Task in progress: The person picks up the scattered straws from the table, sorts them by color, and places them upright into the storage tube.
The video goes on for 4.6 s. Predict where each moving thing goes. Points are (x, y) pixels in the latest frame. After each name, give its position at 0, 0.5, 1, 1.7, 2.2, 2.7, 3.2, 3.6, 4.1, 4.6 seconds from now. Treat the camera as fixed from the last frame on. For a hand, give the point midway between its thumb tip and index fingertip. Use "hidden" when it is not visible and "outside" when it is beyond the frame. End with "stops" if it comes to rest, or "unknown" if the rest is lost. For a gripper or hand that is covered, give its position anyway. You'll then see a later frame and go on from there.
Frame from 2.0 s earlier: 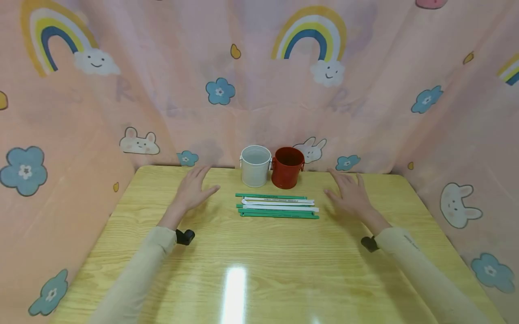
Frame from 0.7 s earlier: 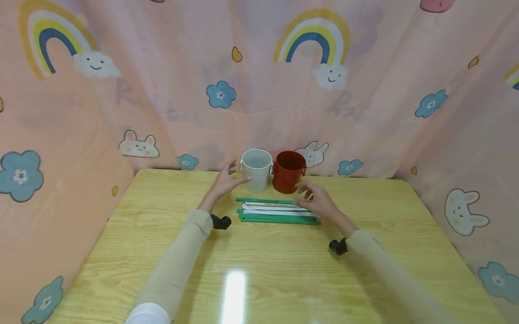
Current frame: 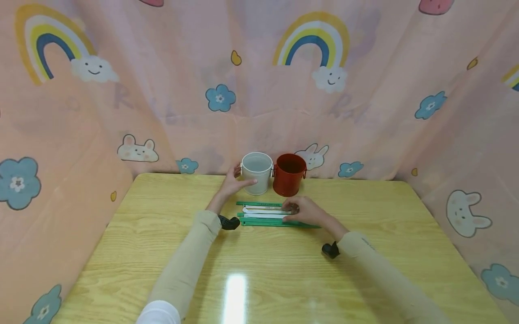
white wrapped straw: (281, 216) (281, 217) (281, 217) (280, 216) (286, 206) (284, 182) (283, 160) (280, 143) (281, 130) (272, 149)
right hand: (289, 214) (287, 216) (287, 216) (288, 215) (294, 206) (292, 185) (291, 160) (288, 145) (288, 134) (281, 149)

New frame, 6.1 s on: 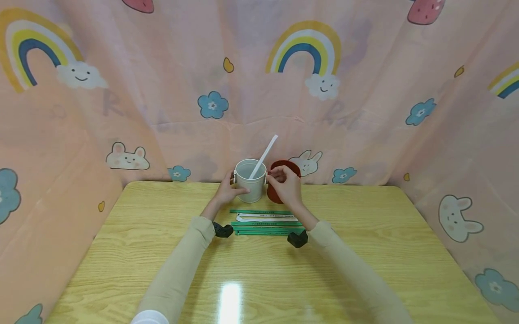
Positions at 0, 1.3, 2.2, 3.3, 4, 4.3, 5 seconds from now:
white wrapped straw with printed text: (274, 216) (274, 216) (275, 216) (275, 215) (273, 197) (275, 187) (274, 173)
right hand: (277, 174) (281, 208) (279, 214) (279, 214) (279, 197) (281, 186) (281, 170)

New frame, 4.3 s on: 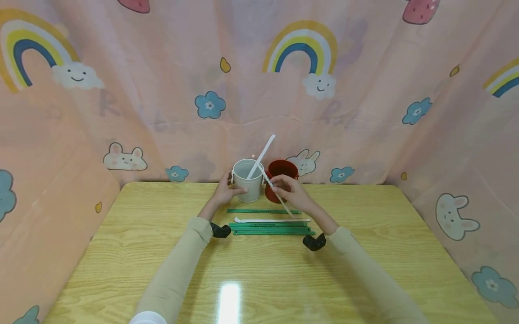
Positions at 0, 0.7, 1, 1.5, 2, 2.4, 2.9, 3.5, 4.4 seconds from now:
white wrapped straw with printed text: (272, 186) (271, 172) (272, 163) (275, 150) (276, 148) (273, 152) (265, 157) (259, 163) (259, 163)
right hand: (279, 186) (278, 170) (278, 163) (280, 153) (281, 150) (279, 152) (272, 158) (271, 162) (272, 180)

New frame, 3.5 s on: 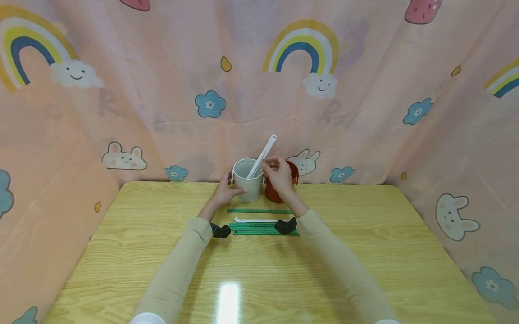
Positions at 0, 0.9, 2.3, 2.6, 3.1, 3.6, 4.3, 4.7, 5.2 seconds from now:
white wrapped straw: (272, 221) (272, 221) (272, 221) (272, 221) (272, 222) (272, 223) (275, 217) (277, 206) (277, 189)
right hand: (271, 162) (272, 180) (274, 211) (277, 217) (277, 218) (275, 220) (277, 217) (280, 205) (280, 188)

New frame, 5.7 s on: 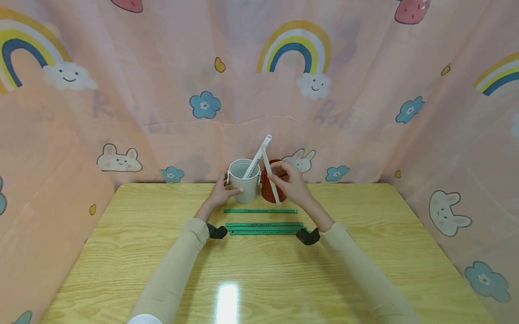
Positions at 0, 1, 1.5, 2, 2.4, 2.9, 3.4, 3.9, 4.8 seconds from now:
white wrapped straw: (271, 175) (264, 154) (258, 161) stops
left hand: (245, 177) (245, 178) (245, 178) (244, 178) (245, 178) (245, 177) (243, 181) (242, 191) (263, 201)
right hand: (275, 171) (270, 151) (264, 156) (264, 161) (267, 164) (273, 167) (283, 168) (289, 168) (288, 171)

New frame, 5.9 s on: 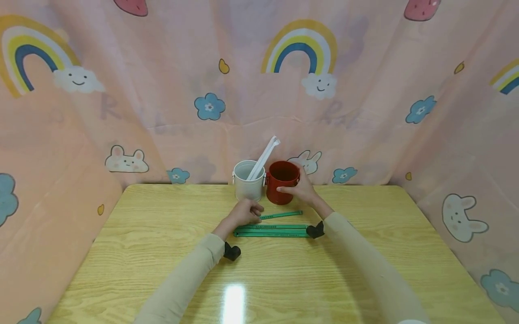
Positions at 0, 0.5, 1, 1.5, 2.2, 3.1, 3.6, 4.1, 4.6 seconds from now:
green wrapped straw: (266, 217) (265, 217) (264, 217) (261, 216) (259, 204) (267, 173) (269, 158) (271, 144) (273, 146)
left hand: (270, 215) (270, 217) (269, 218) (265, 218) (263, 207) (271, 180) (275, 165) (279, 153) (282, 153)

